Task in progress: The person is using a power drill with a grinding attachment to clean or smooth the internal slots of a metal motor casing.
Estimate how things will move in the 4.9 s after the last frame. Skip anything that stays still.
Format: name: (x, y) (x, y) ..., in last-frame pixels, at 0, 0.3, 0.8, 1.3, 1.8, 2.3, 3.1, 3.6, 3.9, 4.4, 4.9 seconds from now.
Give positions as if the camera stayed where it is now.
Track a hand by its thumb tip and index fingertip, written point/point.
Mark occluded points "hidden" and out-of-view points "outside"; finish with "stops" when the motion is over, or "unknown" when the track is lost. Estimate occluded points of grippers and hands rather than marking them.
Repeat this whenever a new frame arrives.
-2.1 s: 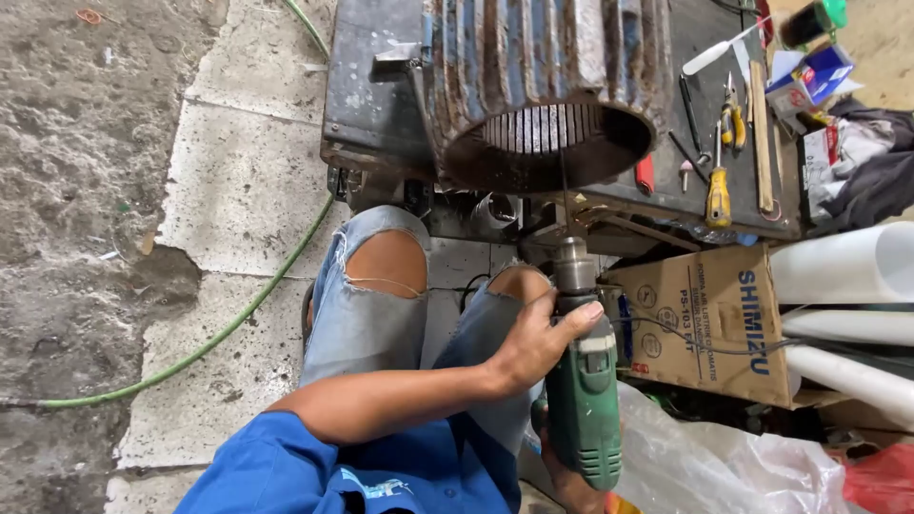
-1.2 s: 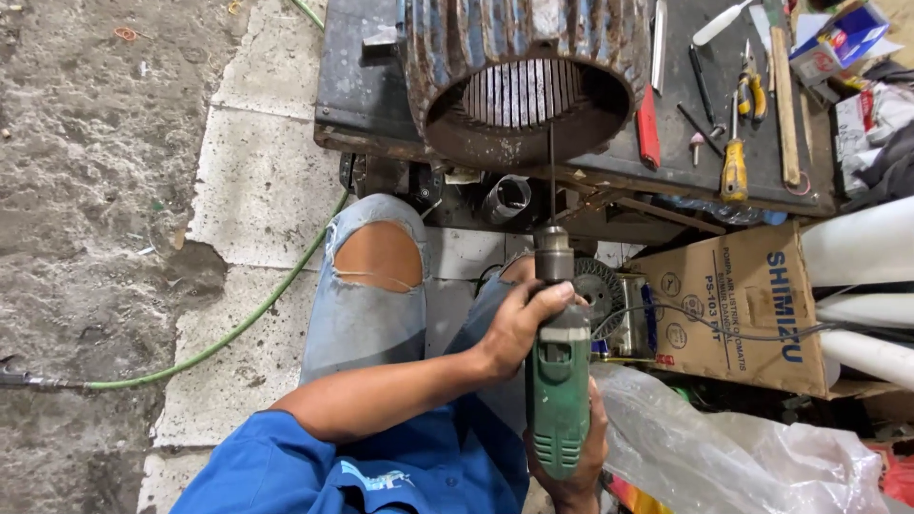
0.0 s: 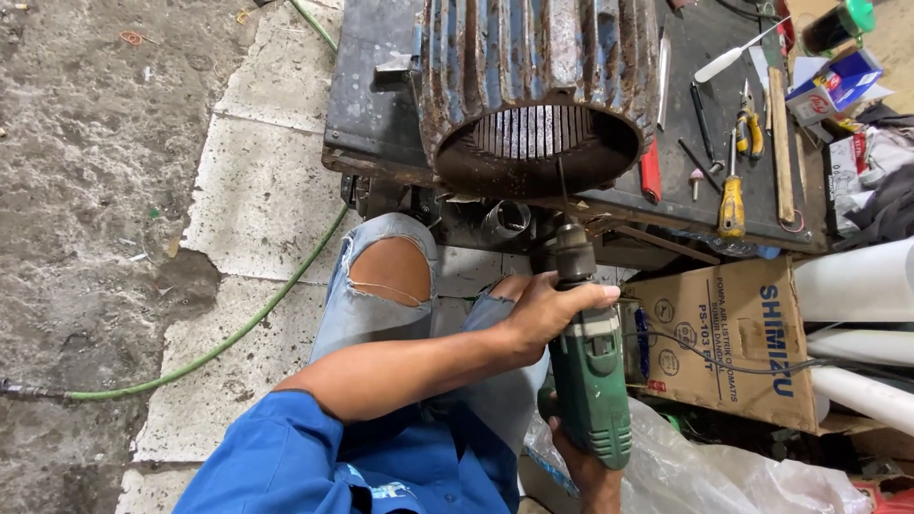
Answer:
green power drill: (588, 343) (583, 310) (561, 366) (547, 361) (557, 351) (574, 336) (563, 316) (558, 376) (554, 371) (562, 369) (564, 368)
left hand: (613, 293)/(598, 302) (598, 253)/(595, 267) (550, 277)/(594, 326) (525, 264)/(581, 326) (526, 251)/(583, 301) (542, 244)/(593, 292) (537, 228)/(591, 281) (552, 298)/(594, 339) (546, 296)/(579, 330) (555, 291)/(595, 328) (557, 287)/(602, 331)
right hand: (552, 418)/(558, 395) (546, 388)/(596, 361) (544, 439)/(606, 407) (525, 435)/(592, 407) (549, 422)/(605, 394) (549, 416)/(618, 372) (535, 412)/(605, 359) (547, 441)/(605, 417) (540, 436)/(596, 412) (548, 435)/(605, 402) (539, 437)/(607, 399)

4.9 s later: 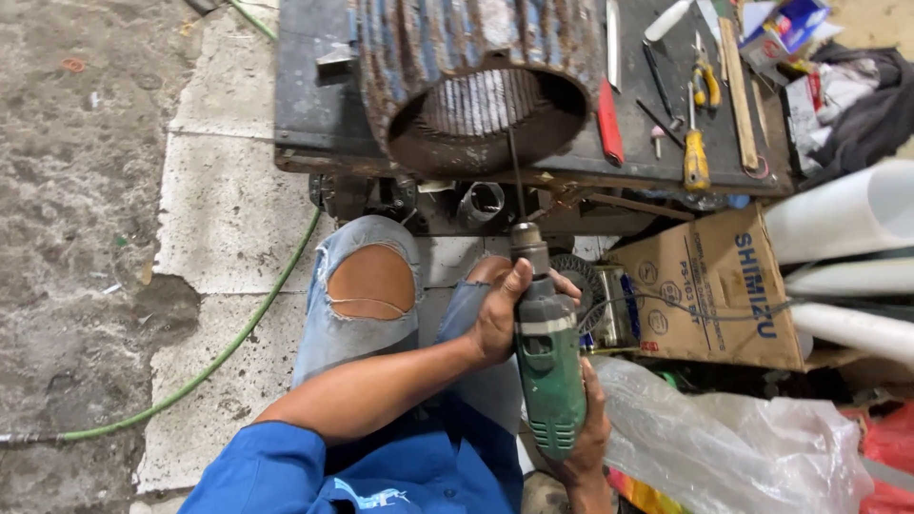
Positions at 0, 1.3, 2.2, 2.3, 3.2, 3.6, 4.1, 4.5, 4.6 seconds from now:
green power drill: (546, 340) (546, 303) (548, 313) (543, 318) (546, 351) (548, 346) (557, 335) stops
left hand: (525, 261)/(574, 298) (534, 233)/(568, 250) (541, 258)/(580, 272) (535, 258)/(575, 276) (544, 293)/(580, 313) (537, 291)/(576, 309) (544, 273)/(586, 298) stops
right hand: (533, 410)/(592, 365) (523, 390)/(578, 331) (521, 392)/(574, 349) (516, 395)/(574, 348) (520, 417)/(578, 379) (528, 414)/(586, 375) (543, 410)/(600, 362) stops

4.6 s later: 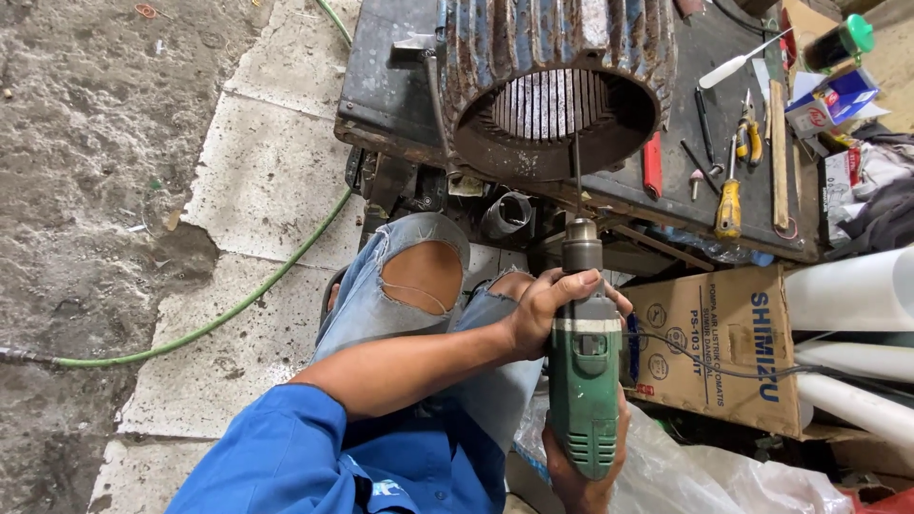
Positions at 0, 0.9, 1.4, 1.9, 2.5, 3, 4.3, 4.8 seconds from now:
green power drill: (587, 344) (578, 363) (577, 371) (567, 349) (579, 346) (584, 340) (578, 368) (590, 291)
left hand: (594, 274)/(626, 309) (571, 275)/(614, 324) (573, 283)/(620, 332) (562, 258)/(611, 313) (566, 253)/(620, 309) (570, 246)/(625, 305) (565, 275)/(604, 318) (565, 201)/(613, 242)
right hand: (549, 420)/(616, 379) (539, 428)/(605, 406) (537, 433)/(599, 406) (530, 413)/(598, 388) (545, 416)/(612, 384) (554, 415)/(618, 376) (537, 387)/(578, 372) (538, 368)/(605, 347)

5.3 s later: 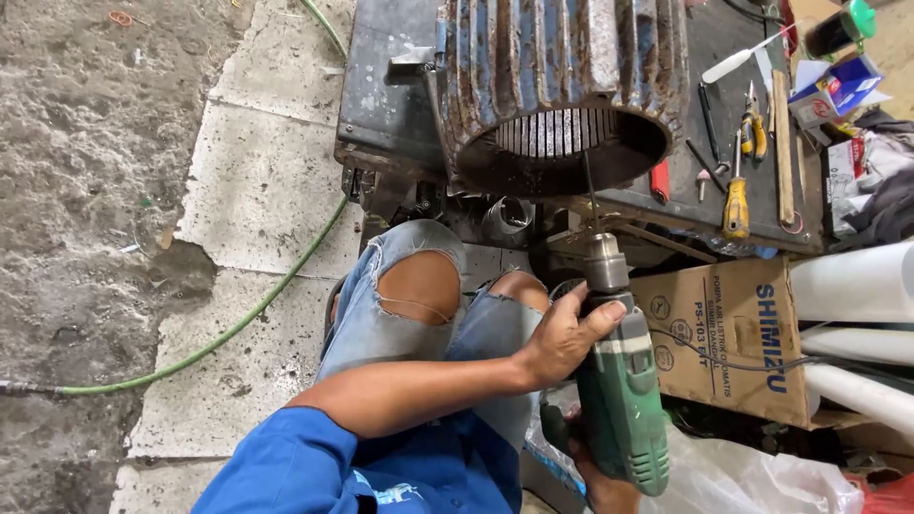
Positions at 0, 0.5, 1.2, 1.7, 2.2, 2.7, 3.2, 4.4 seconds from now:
green power drill: (621, 358) (629, 370) (627, 354) (618, 335) (594, 300) (603, 377) (586, 367) (589, 318)
left hand: (619, 307)/(622, 304) (632, 337)/(631, 313) (645, 343)/(628, 309) (635, 313)/(620, 291) (599, 267)/(608, 252) (616, 345)/(621, 326) (595, 328)/(617, 325) (589, 266)/(617, 276)
right hand: (571, 442)/(578, 414) (579, 456)/(579, 436) (576, 441)/(577, 414) (563, 421)/(567, 394) (539, 385)/(555, 357) (552, 447)/(565, 414) (542, 427)/(598, 401) (546, 400)/(611, 362)

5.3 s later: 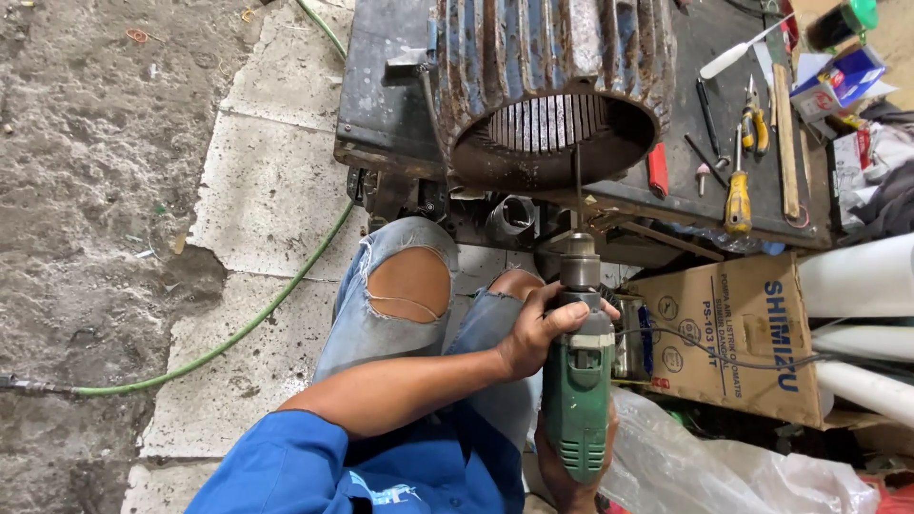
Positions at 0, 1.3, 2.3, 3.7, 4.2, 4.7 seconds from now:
green power drill: (580, 356) (593, 353) (603, 337) (575, 379) (573, 378) (567, 369)
left hand: (586, 309)/(608, 312) (596, 305)/(620, 307) (608, 290)/(607, 284) (581, 324)/(614, 342) (579, 323)/(614, 340) (570, 313)/(607, 331)
right hand: (543, 413)/(599, 390) (557, 422)/(621, 387) (559, 416)/(567, 391) (540, 443)/(607, 412) (538, 440)/(602, 409) (536, 428)/(598, 399)

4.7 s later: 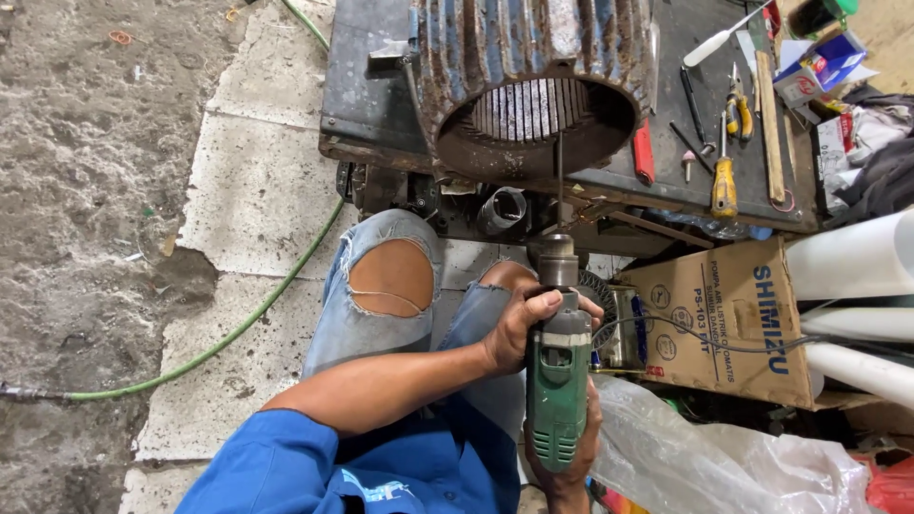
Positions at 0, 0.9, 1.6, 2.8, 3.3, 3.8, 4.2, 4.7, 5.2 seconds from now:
green power drill: (560, 354) (565, 350) (577, 285) (566, 354) (567, 349) (575, 341) (580, 335) (587, 336) (584, 296)
left hand: (560, 296)/(598, 314) (564, 292)/(602, 311) (566, 220)/(595, 236) (561, 285)/(598, 309) (566, 279)/(603, 307) (568, 268)/(608, 301) (576, 264)/(614, 292) (582, 265)/(616, 294) (572, 221)/(603, 254)
right hand: (531, 415)/(592, 384) (536, 416)/(597, 382) (539, 369)/(602, 329) (538, 413)/(596, 383) (537, 409)/(591, 380) (545, 411)/(607, 374) (548, 409)/(613, 368) (555, 409)/(617, 371) (551, 386)/(613, 339)

